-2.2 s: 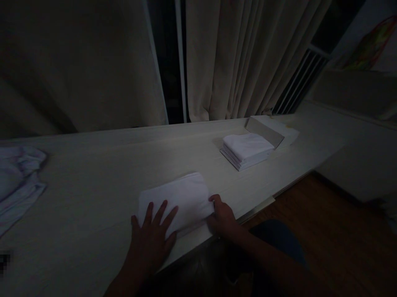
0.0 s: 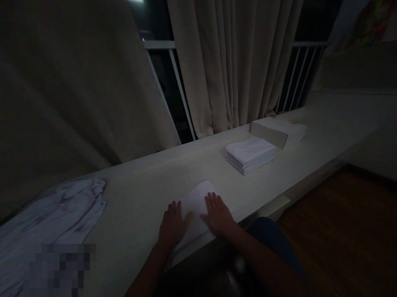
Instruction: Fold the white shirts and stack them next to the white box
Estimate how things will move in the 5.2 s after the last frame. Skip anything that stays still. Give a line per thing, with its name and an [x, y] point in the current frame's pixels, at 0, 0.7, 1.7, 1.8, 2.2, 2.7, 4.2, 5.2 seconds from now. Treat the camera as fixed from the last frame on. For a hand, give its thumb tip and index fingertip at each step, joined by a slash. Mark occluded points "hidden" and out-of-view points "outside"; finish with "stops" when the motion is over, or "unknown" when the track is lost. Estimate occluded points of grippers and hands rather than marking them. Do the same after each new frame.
left hand: [190, 212]/[179, 202] [191, 217]/[181, 202] [176, 241]/[173, 225] [175, 237]/[170, 223] [186, 219]/[173, 208] [153, 226]/[158, 224] [184, 221]/[173, 205] [156, 242]/[152, 229]
right hand: [200, 214]/[205, 196] [197, 199]/[205, 186] [179, 238]/[182, 217] [179, 232]/[182, 213] [198, 208]/[203, 193] [203, 209]/[207, 193] [197, 206]/[201, 189] [233, 194]/[233, 196]

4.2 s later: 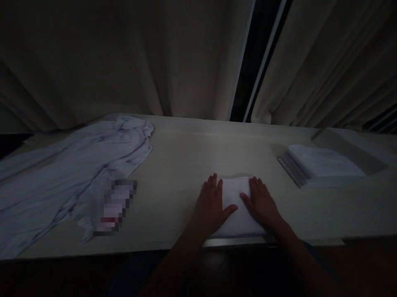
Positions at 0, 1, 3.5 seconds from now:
folded white shirt: [236, 206] [236, 207] [323, 154]
left hand: [233, 206]/[222, 183] [200, 212]/[194, 195] [316, 156]/[307, 157]
right hand: [243, 196]/[250, 179] [295, 206]/[289, 206] [358, 155]/[358, 155]

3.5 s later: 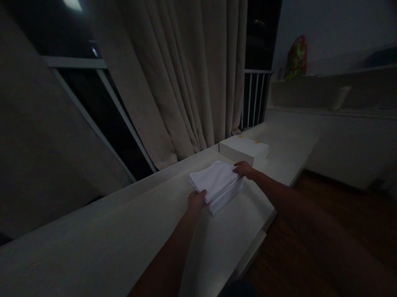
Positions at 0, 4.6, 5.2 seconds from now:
folded white shirt: [215, 178] [201, 205] [201, 205]
right hand: [233, 168]/[234, 166] outside [177, 290]/[169, 284]

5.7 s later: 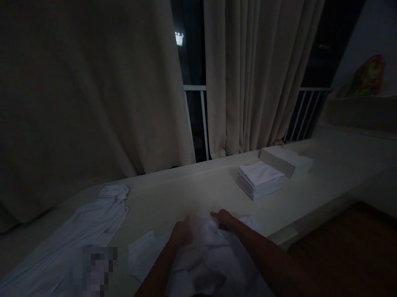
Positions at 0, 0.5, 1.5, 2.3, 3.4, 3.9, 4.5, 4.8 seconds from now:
white collared shirt: [210, 259] [211, 256] [210, 254] [218, 258] [222, 267] [223, 266] [220, 268] [220, 274]
right hand: [210, 209]/[214, 217] [218, 230]/[216, 219] [215, 211]/[212, 208] [215, 208]/[219, 204] [223, 227]/[211, 223] [227, 223]/[221, 221] [239, 237]/[232, 237] [248, 246]/[239, 244]

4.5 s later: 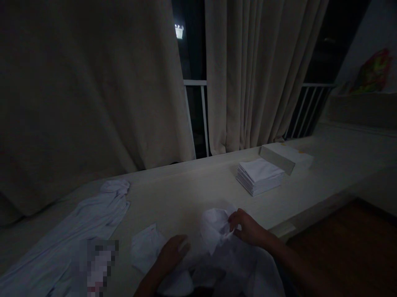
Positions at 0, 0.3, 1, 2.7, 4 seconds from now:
white collared shirt: [218, 260] [218, 265] [217, 267] [184, 248] [201, 239]
left hand: [187, 243]/[187, 237] [188, 252]/[190, 252] [181, 234]/[182, 232] [115, 188]/[116, 192] [188, 230]/[181, 217]
right hand: [238, 231]/[231, 231] [246, 240]/[237, 238] [243, 220]/[240, 216] [248, 166]/[251, 173] [215, 216]/[215, 205]

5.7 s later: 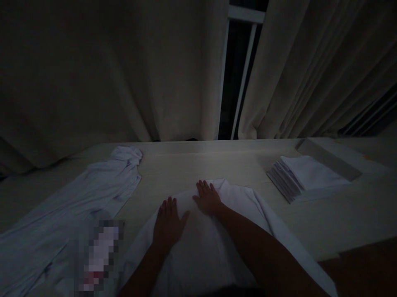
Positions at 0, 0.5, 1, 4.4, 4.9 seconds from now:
white collared shirt: [205, 247] [206, 247] [212, 233] [214, 250] [215, 244]
left hand: [188, 214]/[174, 200] [185, 213]/[170, 200] [243, 197]/[238, 187] [184, 260]/[176, 240] [182, 244]/[179, 230]

